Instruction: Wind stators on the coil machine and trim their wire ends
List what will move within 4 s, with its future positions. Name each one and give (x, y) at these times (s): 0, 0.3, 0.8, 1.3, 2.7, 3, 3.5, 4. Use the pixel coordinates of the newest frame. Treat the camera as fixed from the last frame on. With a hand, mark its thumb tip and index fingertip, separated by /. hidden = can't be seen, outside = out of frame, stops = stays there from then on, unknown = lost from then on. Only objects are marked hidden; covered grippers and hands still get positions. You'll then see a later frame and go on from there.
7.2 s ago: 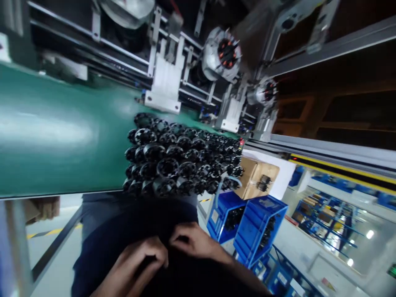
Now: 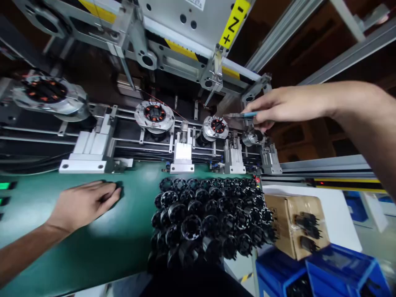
blue-handled cutting pliers: (245, 116) (244, 117) (238, 117) (237, 106) (174, 100) (169, 98) (162, 98) (160, 98)
left hand: (120, 189)/(104, 203) (117, 189)/(107, 202) (120, 189)/(109, 204) (118, 189)/(109, 201) (116, 189)/(111, 197) stops
right hand: (251, 121)/(247, 126) (235, 115)/(244, 125) (233, 113)/(238, 124) (230, 106)/(238, 114) (168, 95)/(186, 111) (165, 92)/(180, 106) (158, 95)/(175, 100) (158, 97)/(169, 102)

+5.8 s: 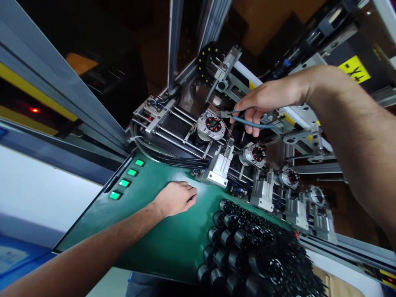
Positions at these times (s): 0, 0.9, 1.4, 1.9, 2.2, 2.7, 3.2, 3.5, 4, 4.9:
blue-handled cutting pliers: (237, 118) (236, 109) (230, 114) (229, 115) (227, 114) outside (319, 293) (322, 296) stops
copper-wound stator: (213, 124) (213, 124) (213, 124) (213, 124) (213, 124) (213, 124) (213, 124) (213, 124) (184, 159) (128, 227)
copper-wound stator: (258, 153) (258, 153) (258, 153) (258, 153) (258, 153) (258, 153) (258, 153) (258, 153) (264, 168) (157, 231)
left hand: (194, 196)/(189, 198) (194, 195)/(189, 198) (195, 196)/(190, 199) (195, 196)/(191, 199) (195, 197)/(190, 199) (197, 195)/(187, 197) (201, 215)/(188, 216) (200, 165)/(193, 146) unknown
right hand: (234, 107)/(238, 126) (232, 104)/(236, 117) (226, 108)/(232, 122) (228, 109)/(231, 123) (224, 112)/(231, 122) outside outside/(314, 286) outside/(342, 262) (231, 180)/(232, 169) (160, 257)/(162, 241)

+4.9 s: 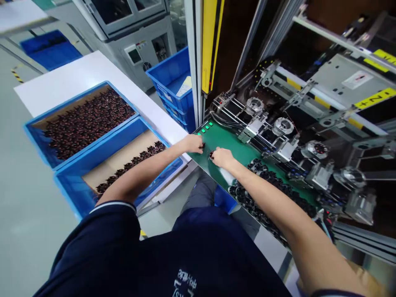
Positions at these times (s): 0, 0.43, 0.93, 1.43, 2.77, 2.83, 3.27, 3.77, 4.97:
copper-wound stator: (202, 146) (212, 169) (215, 172) (218, 177) hidden hidden (220, 176) stops
copper-wound stator: (212, 156) (221, 175) (227, 183) stops
copper-wound stator: (317, 148) (317, 148) (321, 149) (320, 148) hidden hidden (232, 175) stops
left hand: (203, 153)/(199, 149) (210, 180)/(212, 172) (219, 181)/(214, 177) (220, 188)/(219, 178) unknown
right hand: (214, 158)/(214, 159) (223, 179)/(219, 180) (323, 158)/(327, 148) (310, 148)/(314, 154) unknown

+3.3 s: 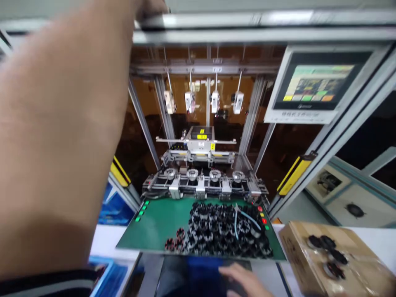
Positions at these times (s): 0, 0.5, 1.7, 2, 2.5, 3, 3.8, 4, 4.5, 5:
unwound black and silver stator: hidden hidden (203, 216) (184, 195) (172, 180) (174, 190) (178, 206) (176, 203) (169, 180) (173, 180)
unwound black and silver stator: hidden hidden (223, 220) (214, 199) (206, 179) (199, 194) (205, 206) (199, 201) (205, 177) (205, 181)

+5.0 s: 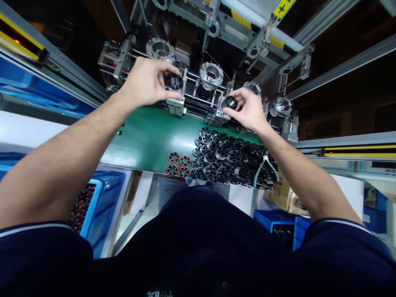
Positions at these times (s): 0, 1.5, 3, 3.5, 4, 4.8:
unwound black and silver stator: (174, 81) (140, 163) (162, 38) (161, 42) (161, 49) (161, 49)
unwound black and silver stator: (231, 103) (212, 73) stops
left hand: (185, 100)/(176, 76) (113, 167)/(145, 164) (144, 147)/(144, 147) (143, 147)/(145, 148) (145, 145)/(144, 145) (232, 144)/(226, 128)
right hand: (221, 107)/(227, 92) (189, 111)/(194, 76) (156, 52)/(160, 31) (158, 57)/(157, 34) (206, 137)/(204, 117) (250, 149)/(253, 134)

